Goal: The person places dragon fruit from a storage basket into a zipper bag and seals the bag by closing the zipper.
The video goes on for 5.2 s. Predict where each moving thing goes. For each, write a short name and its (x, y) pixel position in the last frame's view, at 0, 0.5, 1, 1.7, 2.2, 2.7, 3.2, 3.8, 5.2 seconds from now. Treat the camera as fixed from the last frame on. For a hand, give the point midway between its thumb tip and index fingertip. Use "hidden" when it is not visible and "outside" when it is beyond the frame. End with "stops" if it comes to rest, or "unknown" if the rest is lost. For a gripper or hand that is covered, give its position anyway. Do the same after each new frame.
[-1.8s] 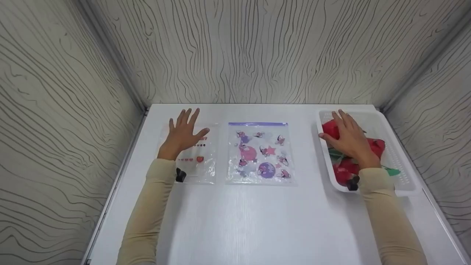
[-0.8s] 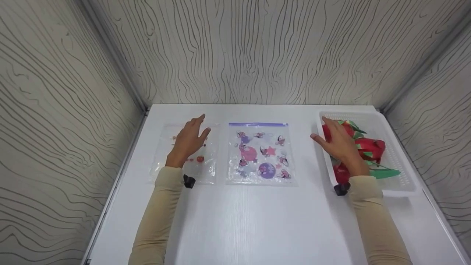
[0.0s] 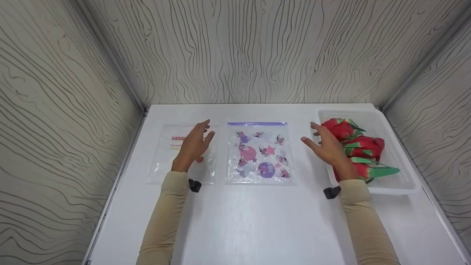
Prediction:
left hand: (218, 133) (222, 136) (227, 141) (230, 147) (232, 152) (232, 155) (232, 157) (234, 159) (234, 161)
right hand: (312, 138) (307, 140) (303, 142) (299, 147) (297, 152) (299, 154) (299, 156) (296, 159) (296, 162)

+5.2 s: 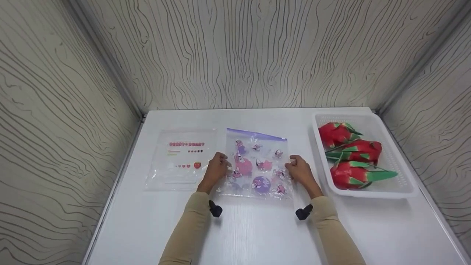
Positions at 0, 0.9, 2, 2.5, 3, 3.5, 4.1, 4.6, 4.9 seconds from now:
left hand: (232, 166) (231, 162) (228, 153) (228, 149) (235, 153) (257, 161) (266, 148) (268, 143) (268, 141)
right hand: (294, 167) (293, 162) (297, 154) (295, 153) (294, 151) (294, 151) (292, 150) (288, 152) (284, 154)

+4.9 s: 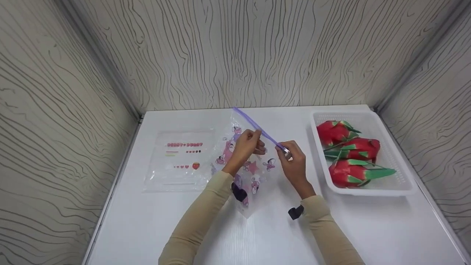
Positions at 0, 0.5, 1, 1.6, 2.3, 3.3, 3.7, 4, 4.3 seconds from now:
left hand: (266, 140) (265, 142) (268, 144) (270, 147) (269, 151) (256, 149) (252, 147) (246, 148) (243, 148)
right hand: (283, 153) (278, 156) (278, 154) (274, 153) (272, 153) (283, 152) (287, 150) stops

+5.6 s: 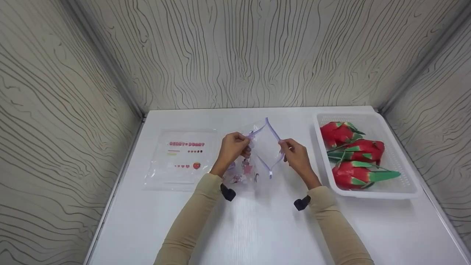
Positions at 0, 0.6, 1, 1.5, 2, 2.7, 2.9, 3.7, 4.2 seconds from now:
right hand: (285, 150) (293, 143) (299, 139) (305, 134) (315, 133) (327, 131) (329, 131) (337, 133) (341, 134)

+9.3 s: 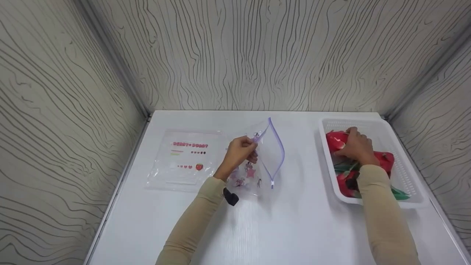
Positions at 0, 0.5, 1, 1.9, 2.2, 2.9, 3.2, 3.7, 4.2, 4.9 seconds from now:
red dragon fruit: (342, 143) (343, 141) (345, 137) (345, 137) (345, 136) (345, 135) (344, 135) (344, 134) (343, 132) (340, 130)
right hand: (346, 149) (346, 147) (348, 144) (348, 142) (350, 142) (348, 141) (347, 141) (347, 140) (345, 137) (342, 136)

